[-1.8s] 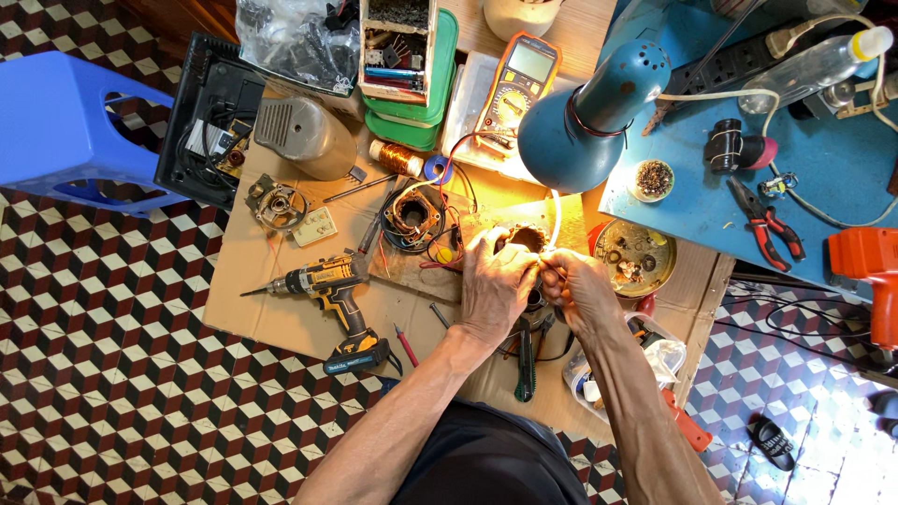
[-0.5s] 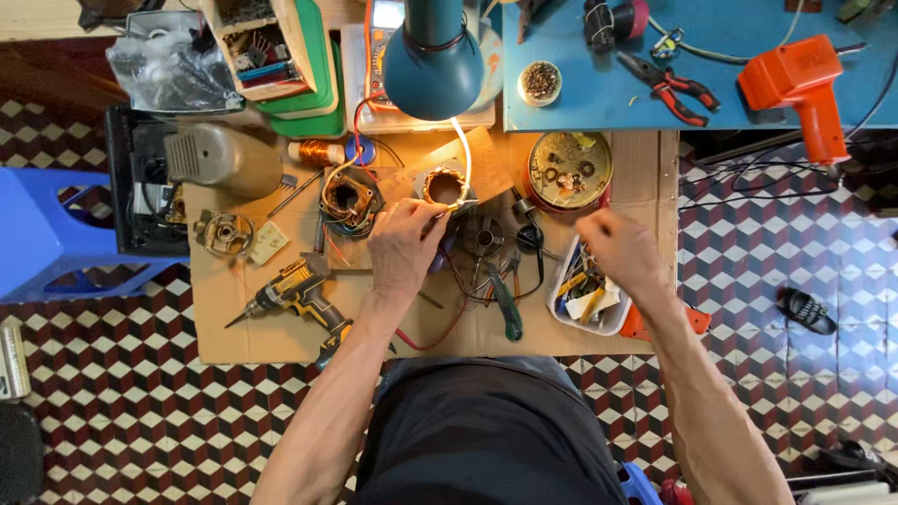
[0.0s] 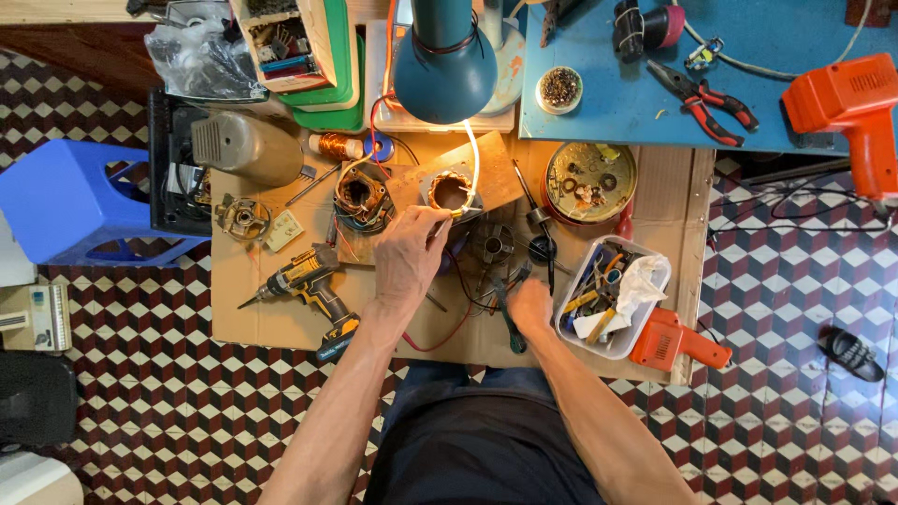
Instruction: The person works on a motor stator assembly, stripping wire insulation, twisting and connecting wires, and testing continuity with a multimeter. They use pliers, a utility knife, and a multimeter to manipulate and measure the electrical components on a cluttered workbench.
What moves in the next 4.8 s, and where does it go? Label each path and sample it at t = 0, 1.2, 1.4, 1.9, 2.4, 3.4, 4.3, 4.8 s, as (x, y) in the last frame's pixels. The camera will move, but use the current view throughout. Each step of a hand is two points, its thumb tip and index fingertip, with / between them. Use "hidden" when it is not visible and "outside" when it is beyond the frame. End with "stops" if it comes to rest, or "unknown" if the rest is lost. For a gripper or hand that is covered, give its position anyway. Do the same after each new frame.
orange-handled cutting pliers: hidden (492, 296) (490, 290) (481, 262) (481, 261) (480, 255) (512, 286) (508, 264)
left hand: (449, 224)/(445, 215) (470, 286)/(477, 283) (466, 273)/(480, 274) (435, 229)/(447, 238) (441, 237)/(445, 234) (441, 235)/(446, 231) (492, 267)/(502, 263) (468, 210)/(456, 202)
right hand: (519, 294)/(530, 295) (483, 314)/(475, 329) (480, 299)/(470, 318) (475, 265)/(469, 275) (472, 259)/(467, 275) (460, 259)/(475, 283) (481, 306)/(491, 328) (502, 269)/(489, 263)

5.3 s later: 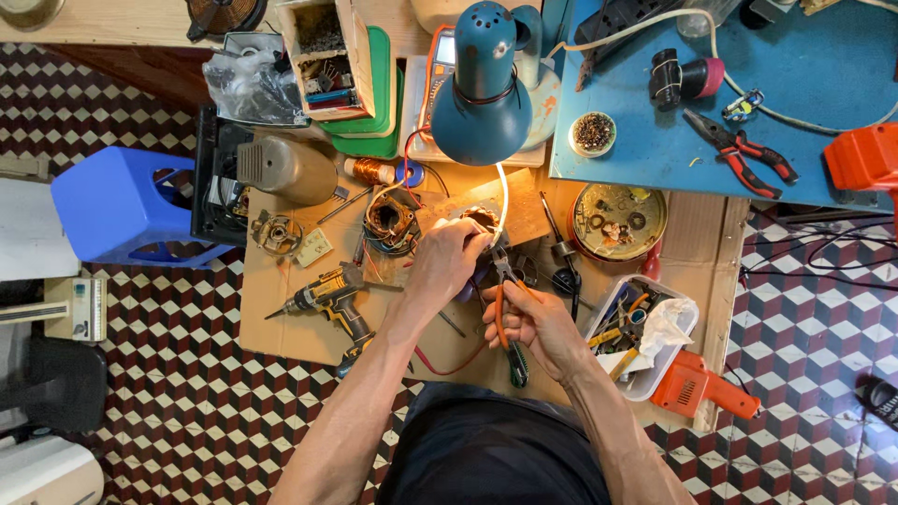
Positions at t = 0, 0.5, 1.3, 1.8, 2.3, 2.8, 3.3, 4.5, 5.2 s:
square motor stator with copper windings and white lead: (478, 224) (482, 225) (480, 223) (475, 228) (477, 220) (479, 251) (476, 203) (485, 200) (485, 200)
orange-handled cutting pliers: (505, 290) (504, 289) (503, 279) (540, 326) (533, 314) stops
blue desk lamp: (481, 98) (481, 98) (481, 98) (481, 98) (481, 98) (481, 98) (481, 98) (487, 53) outside
small round tin of screws: (592, 133) (592, 133) (592, 133) (592, 133) (592, 133) (592, 133) (592, 133) (588, 114) (715, 81)
red and black pliers: (737, 150) (737, 150) (737, 150) (737, 150) (737, 150) (737, 150) (737, 150) (737, 150) (801, 131)
left hand: (489, 236)/(482, 234) (490, 239)/(484, 235) (489, 241)/(481, 236) (486, 315)/(476, 301) (497, 254)/(460, 192) (470, 286)/(480, 228) (441, 212)/(491, 176) (523, 43)/outside outside
right hand: (514, 284)/(488, 297) (510, 276)/(487, 291) (501, 272)/(492, 294) (531, 342)/(549, 341) (559, 342)/(572, 321) (528, 215)/(523, 204) (547, 230)/(540, 228) (572, 131)/(603, 83) (684, 101)/(733, 52)

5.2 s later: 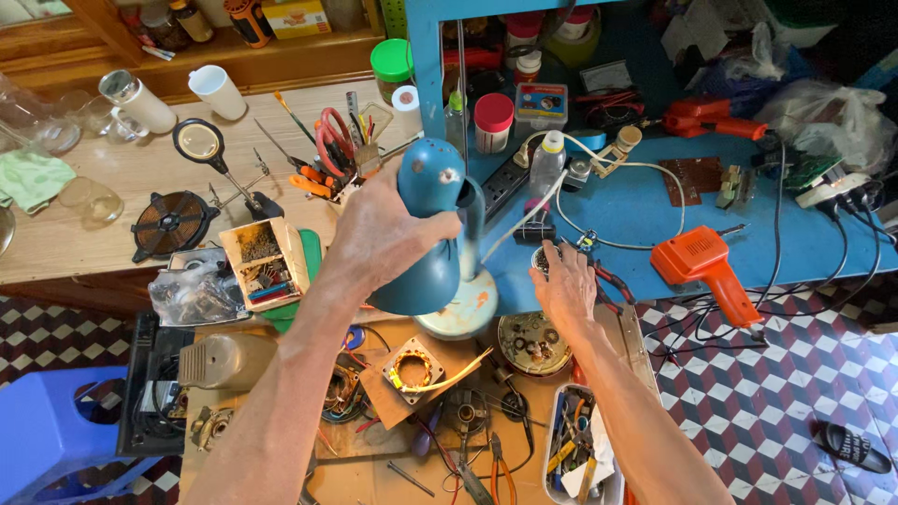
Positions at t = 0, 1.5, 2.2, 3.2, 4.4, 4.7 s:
square motor stator with copper windings and white lead: (413, 372) (407, 391) (411, 370) (386, 376) (394, 371) (397, 371)
blue desk lamp: (424, 231) (442, 251) stops
small round tin of screws: (544, 260) (528, 275) stops
red and black pliers: (609, 282) (568, 290) stops
left hand: (450, 225)/(439, 180) (412, 435)/(380, 365) (394, 415)/(376, 367) (448, 411)/(449, 410) (396, 401)/(386, 395) (399, 402)/(391, 397)
right hand: (531, 274)/(547, 241) (457, 399)/(444, 372) (457, 417)/(464, 412) (454, 414)/(462, 389) (499, 453)/(499, 442) (491, 464)/(490, 454)

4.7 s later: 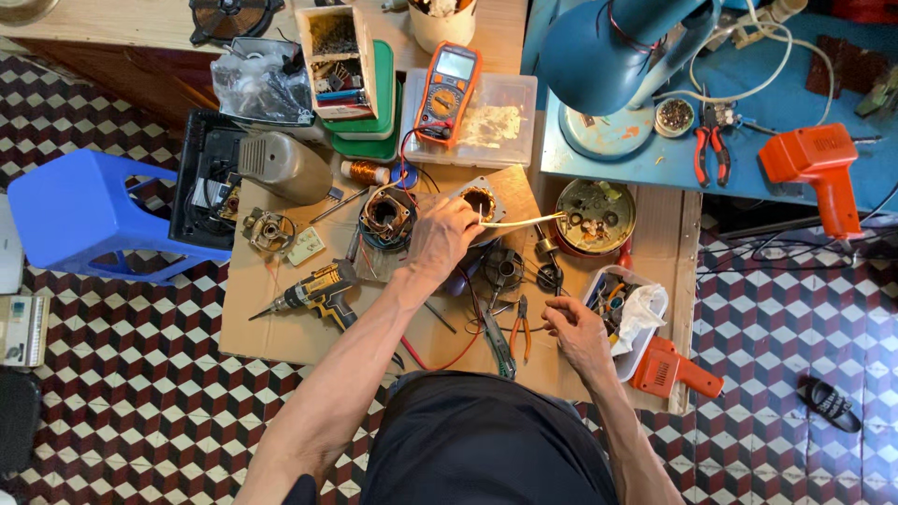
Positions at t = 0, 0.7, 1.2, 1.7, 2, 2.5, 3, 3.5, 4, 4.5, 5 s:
orange-handled cutting pliers: (521, 324) (521, 324) (521, 324) (527, 327) (510, 318) (479, 327) (491, 287) (474, 256) (477, 253) (477, 250) (527, 319)
left hand: (481, 230)/(474, 224) (481, 223)/(476, 216) (484, 227)/(479, 217) (483, 226)/(480, 220) (482, 269)/(486, 263) (476, 313)/(478, 318) (474, 236)/(472, 220) (481, 211)/(484, 208) (478, 207)/(480, 205) (480, 209)/(480, 206) (500, 285)/(494, 280)
right hand: (550, 310)/(547, 305) (507, 200)/(505, 203) (527, 320)/(532, 320) (520, 330)/(528, 331) (508, 327)/(493, 326) (464, 339)/(465, 353) (479, 292)/(470, 282) (478, 251)/(458, 256) (476, 244)/(459, 252) (473, 241)/(464, 260) (517, 316)/(531, 325)

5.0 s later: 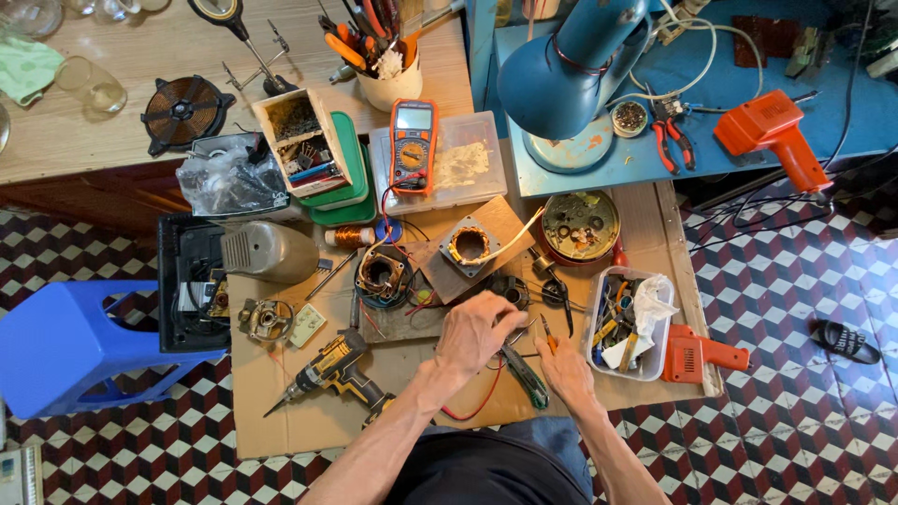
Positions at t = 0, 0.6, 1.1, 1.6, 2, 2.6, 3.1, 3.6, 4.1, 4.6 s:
orange-handled cutting pliers: (549, 338) (531, 299) stops
left hand: (522, 316)/(514, 313) (553, 218)/(540, 206) (547, 220)/(543, 217) (540, 219)/(531, 215) (515, 213)/(515, 215) (508, 215)/(511, 213) (516, 213)/(512, 219) (503, 203)/(501, 210) (529, 217)/(521, 218) (521, 211)/(518, 216)
right hand: (540, 339)/(554, 344) (565, 215)/(556, 208) (571, 215)/(563, 207) (548, 205)/(542, 204) (545, 214)/(535, 214) (546, 213)/(539, 214) (537, 213)/(529, 212) stops

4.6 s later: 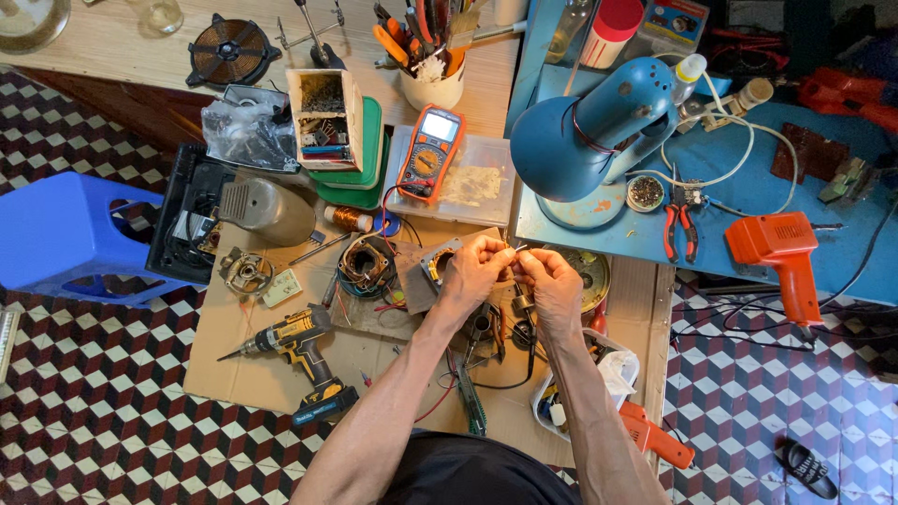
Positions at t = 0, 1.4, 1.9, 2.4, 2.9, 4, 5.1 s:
left hand: (509, 252)/(506, 254) (505, 280)/(501, 277) (510, 267)/(517, 273) (513, 278)/(521, 283) (528, 299)/(534, 302) (521, 293)/(532, 298) (517, 322)/(519, 322)
right hand: (525, 255)/(521, 252) (523, 271)/(525, 268) (519, 297)/(517, 286) (542, 278)/(535, 272) (534, 284)/(529, 288) (550, 286)/(539, 278) (548, 255)/(548, 253)

